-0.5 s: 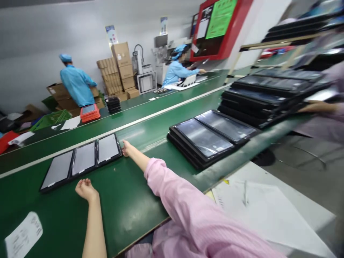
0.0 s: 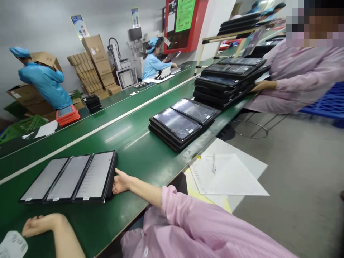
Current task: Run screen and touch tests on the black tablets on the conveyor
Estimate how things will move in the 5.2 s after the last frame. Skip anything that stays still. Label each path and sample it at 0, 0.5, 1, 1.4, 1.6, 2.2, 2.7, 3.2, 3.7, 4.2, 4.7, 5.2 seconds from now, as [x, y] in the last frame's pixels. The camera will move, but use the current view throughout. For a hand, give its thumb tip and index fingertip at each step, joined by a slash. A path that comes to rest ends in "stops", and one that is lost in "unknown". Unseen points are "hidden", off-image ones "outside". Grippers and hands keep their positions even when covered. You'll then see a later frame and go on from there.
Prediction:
black tray holding three tablets: [69, 178] [102, 177] [116, 200] stops
right hand: [116, 168]/[112, 179] [149, 159]/[145, 171] [150, 178]/[145, 168] [154, 182]/[148, 179] [167, 176]/[157, 169] [153, 185]/[145, 178] [151, 187]/[144, 177] [149, 183]/[144, 173] [146, 182]/[141, 170] [149, 176]/[146, 164] [110, 188]/[106, 176] [127, 169]/[123, 159]

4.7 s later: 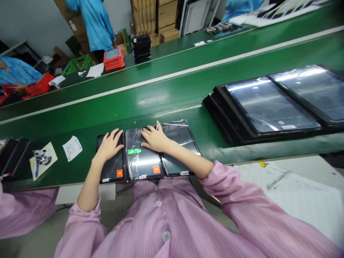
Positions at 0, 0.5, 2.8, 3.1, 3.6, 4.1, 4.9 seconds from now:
left hand: [122, 143]/[122, 130] [114, 148]/[116, 140] [154, 121]/[154, 117] [158, 124]/[157, 124] [159, 128]/[157, 121] [140, 130]/[145, 118] [108, 156]/[114, 154]
right hand: [140, 143]/[139, 132] [161, 134]/[160, 124] [179, 118]/[180, 122] [180, 116]/[181, 123] [178, 114]/[180, 121] [177, 121]/[182, 118] [157, 175]/[157, 152]

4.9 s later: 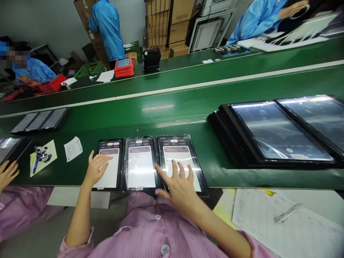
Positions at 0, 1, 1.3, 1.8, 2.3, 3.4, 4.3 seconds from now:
left hand: [107, 162]/[113, 160] [112, 169]/[113, 161] [113, 164]/[115, 159] [121, 143]/[125, 138] [124, 149]/[124, 140] [140, 141]/[143, 134] [148, 153]/[155, 146]
right hand: [154, 188]/[157, 164] [159, 169]/[161, 157] [190, 170]/[191, 162] [195, 152]/[194, 149] [194, 153]/[195, 151] [195, 152]/[193, 148] [194, 152]/[194, 148]

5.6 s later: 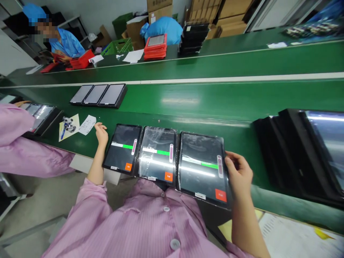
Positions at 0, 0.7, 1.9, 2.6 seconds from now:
left hand: [102, 128]/[102, 124] [95, 129]/[102, 127] [125, 138]/[127, 133] [141, 129]/[141, 126]
right hand: [224, 158]/[225, 154] [225, 158]/[226, 154] [203, 178]/[202, 168] [226, 149]/[225, 146]

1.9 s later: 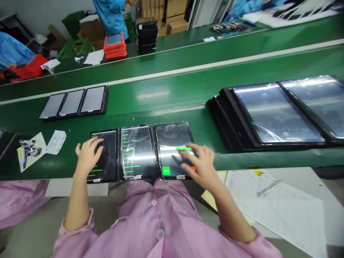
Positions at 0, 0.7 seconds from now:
left hand: [102, 145]/[104, 140] [117, 132]/[117, 129]
right hand: [178, 161]/[177, 153] [191, 131]/[191, 128]

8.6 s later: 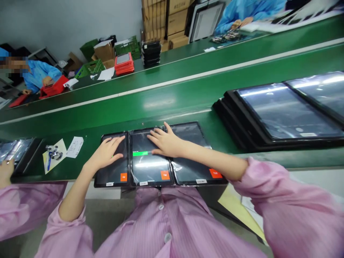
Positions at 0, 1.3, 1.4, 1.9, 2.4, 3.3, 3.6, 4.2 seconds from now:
left hand: [123, 152]/[125, 136] [119, 139]/[121, 137] [117, 138]/[118, 137] [128, 130]/[127, 128] [129, 123]/[125, 133] [168, 119]/[165, 117] [167, 127]/[166, 125] [151, 129]/[153, 117]
right hand: [150, 149]/[146, 136] [160, 141]/[157, 128] [158, 143]/[156, 132] [156, 141]/[153, 130] [197, 133]/[195, 124] [193, 121]/[190, 124] [185, 113]/[190, 123] [185, 124]/[192, 124]

